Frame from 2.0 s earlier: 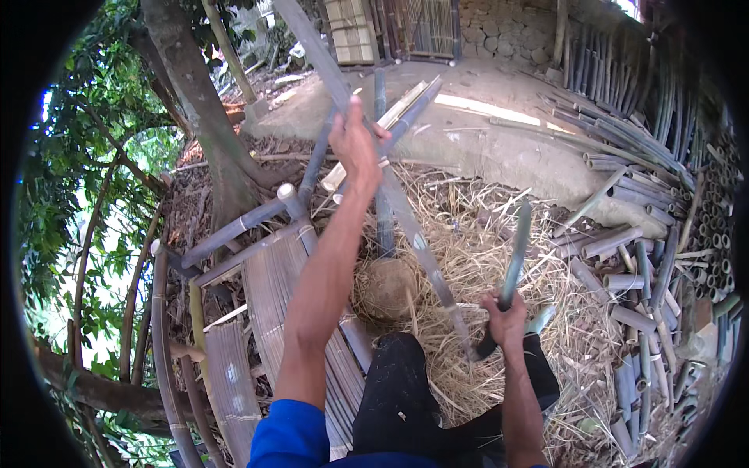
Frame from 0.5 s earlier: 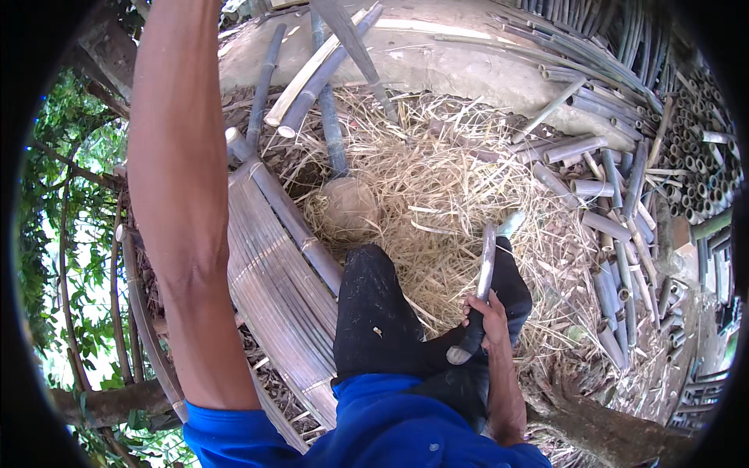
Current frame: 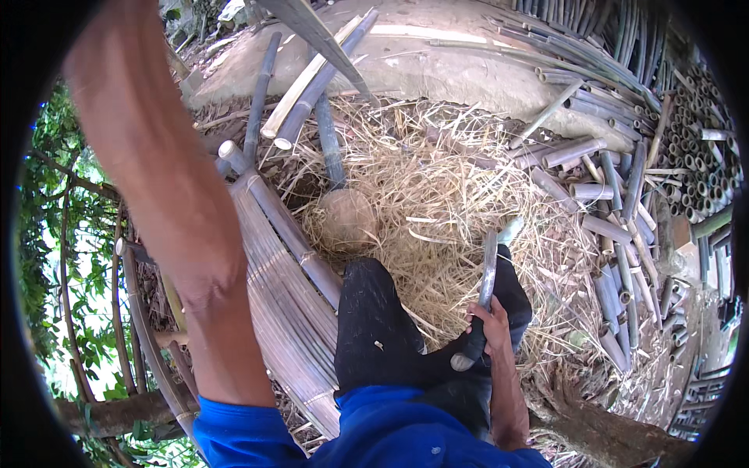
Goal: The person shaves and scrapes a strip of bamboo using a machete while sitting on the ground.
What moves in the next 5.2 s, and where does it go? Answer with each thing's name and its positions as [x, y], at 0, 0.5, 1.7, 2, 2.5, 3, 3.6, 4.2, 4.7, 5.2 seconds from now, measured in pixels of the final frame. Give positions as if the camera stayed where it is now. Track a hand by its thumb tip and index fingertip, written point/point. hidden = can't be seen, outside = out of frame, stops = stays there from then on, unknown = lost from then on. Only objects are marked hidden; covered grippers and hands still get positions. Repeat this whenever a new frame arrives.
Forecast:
machete with black handle: [486, 292] [490, 306] [674, 347] [679, 345] [681, 351] [705, 308] [594, 241] [545, 38] [506, 50] [455, 33]
long bamboo strip: [307, 26] [359, 47] [634, 306] [641, 306] [644, 302] hidden [644, 258] [616, 41] [574, 45] [433, 1]
right hand: [472, 305]/[476, 300] [475, 318]/[481, 308] [550, 433]/[618, 408] [543, 431]/[622, 415] [549, 432]/[623, 417] [598, 400]/[625, 388] [560, 298]/[577, 285] [524, 141]/[528, 129] [526, 101]/[538, 92] [479, 105]/[488, 95]

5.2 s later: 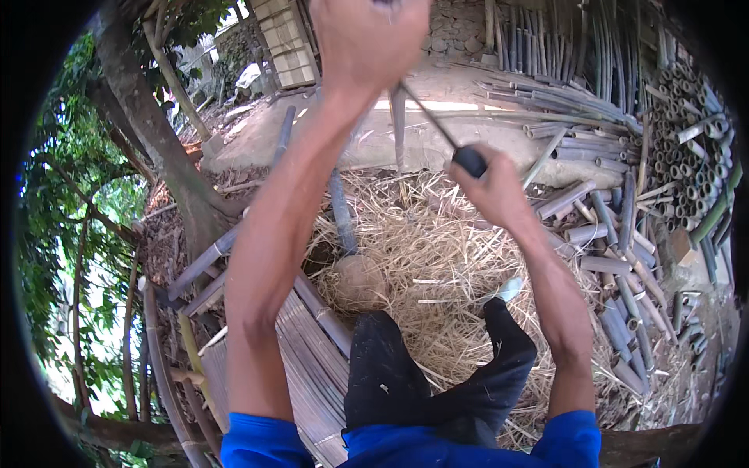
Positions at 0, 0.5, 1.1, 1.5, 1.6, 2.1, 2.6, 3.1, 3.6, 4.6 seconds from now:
machete with black handle: [428, 115] hidden [340, 11] [312, 41] [326, 95] [336, 135] [359, 173] [403, 225] [425, 237] [460, 265]
long bamboo strip: [398, 111] [448, 62] [348, 79] [315, 104] [319, 118] [339, 148] [334, 166] [334, 168] [395, 181] [453, 207]

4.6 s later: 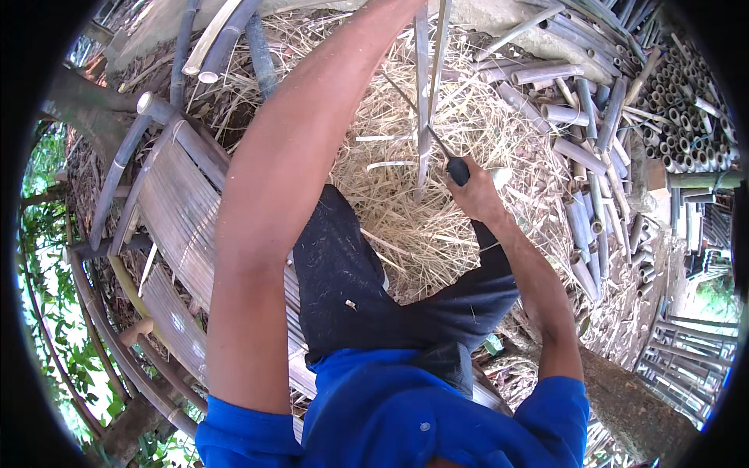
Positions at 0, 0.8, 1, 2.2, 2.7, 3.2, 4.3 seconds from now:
machete with black handle: [431, 131] [430, 167] [430, 163] [552, 55] [427, 181] [342, 214] [264, 371]
long bamboo strip: [440, 53] [461, 63] [472, 74] [484, 78] [293, 179] [161, 298] [340, 428]
thin grey bamboo strip: hidden [433, 81] [436, 91] [483, 66] [385, 104] stops
right hand: [450, 177]/[460, 166] [440, 203]/[443, 202] [458, 199]/[465, 189] [483, 107]/[502, 102] [431, 236]/[446, 215] [359, 249]/[366, 228] [372, 382]/[379, 352]

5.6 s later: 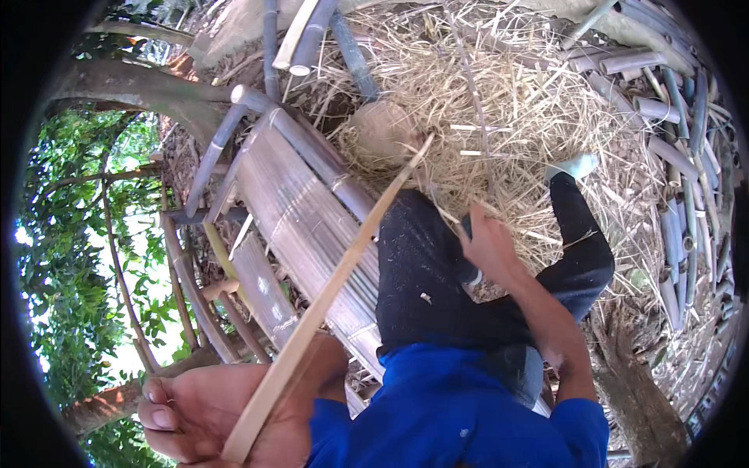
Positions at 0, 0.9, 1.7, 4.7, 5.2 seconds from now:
machete with black handle: [451, 216] [416, 182] [376, 165] [371, 132] [370, 158]
long bamboo strip: [342, 275] [268, 218] [310, 189] hidden hidden
left hand: outside [105, 380]/[126, 341] [142, 360]/[168, 314] unknown
right hand: [458, 228]/[471, 217] [422, 199]/[435, 188] [402, 188]/[409, 173] [397, 159]/[405, 144] [400, 160]/[408, 150]

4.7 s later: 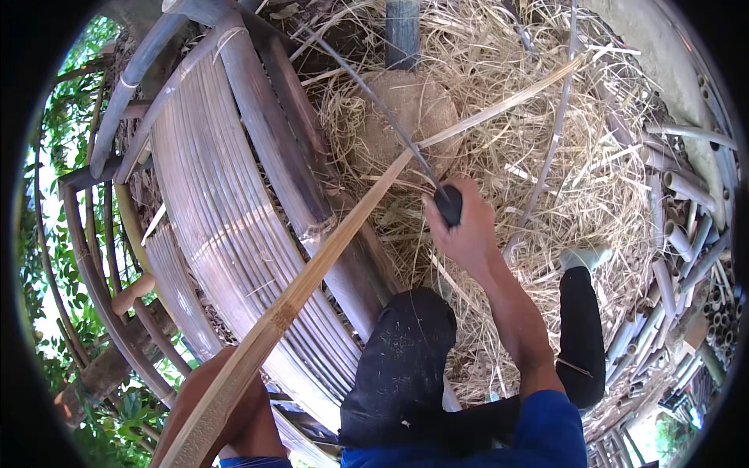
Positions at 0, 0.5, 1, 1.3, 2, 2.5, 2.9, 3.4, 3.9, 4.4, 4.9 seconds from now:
machete with black handle: [398, 129] [378, 175] [439, 174] [441, 254] [405, 381] [394, 313] [398, 282] [453, 195] [404, 210] [244, 426] [361, 334]
long bamboo strip: hidden hidden [255, 340] outside outside outside outside [232, 354] outside outside outside
right hand: [425, 202]/[447, 183] [428, 205]/[446, 191] [453, 237]/[466, 220] [446, 320]/[461, 305] [402, 414]/[418, 409] [396, 364]/[407, 349] [418, 310]/[424, 302] [462, 220]/[466, 207] [436, 299]/[452, 283] [374, 435]/[379, 431] [390, 391]/[396, 383]

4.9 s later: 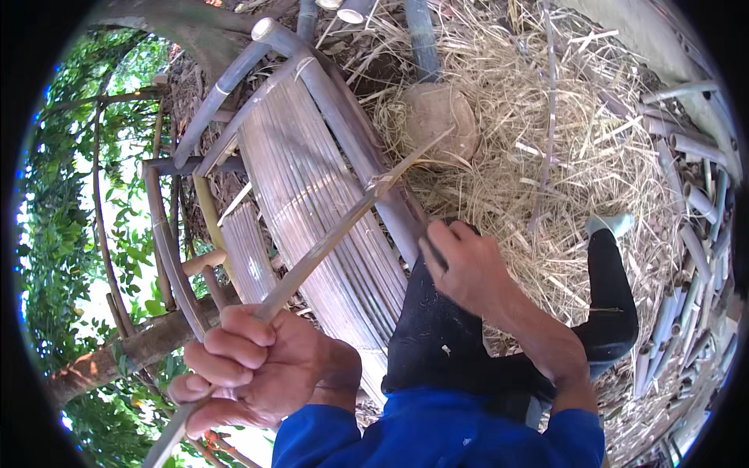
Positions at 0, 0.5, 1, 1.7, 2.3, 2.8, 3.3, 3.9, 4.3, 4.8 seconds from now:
machete with black handle: [404, 205] [414, 217] [368, 195] [473, 160] [424, 175] [461, 166] [311, 271] [372, 187] [457, 152] [507, 134]
long bamboo strip: [314, 257] [332, 253] [330, 248] [312, 237] [325, 240] [318, 243] [340, 246] [341, 247] [350, 219] [301, 5]
left hand: [193, 444]/[227, 405] [202, 446]/[232, 410] [193, 443]/[229, 407] [165, 417]/[147, 369] [179, 421]/[133, 377] [169, 437]/[174, 400] [192, 448]/[207, 403] [202, 454]/[219, 411] [160, 436]/[190, 401] [387, 76]/[387, 61]
right hand: [426, 261]/[429, 248] [428, 253]/[438, 245] [440, 226]/[444, 216] [487, 198]/[490, 187] [450, 203]/[454, 195] [474, 199]/[480, 189] [420, 285]/[418, 272] [443, 234]/[447, 224] [476, 186]/[479, 174] [525, 179]/[536, 176]

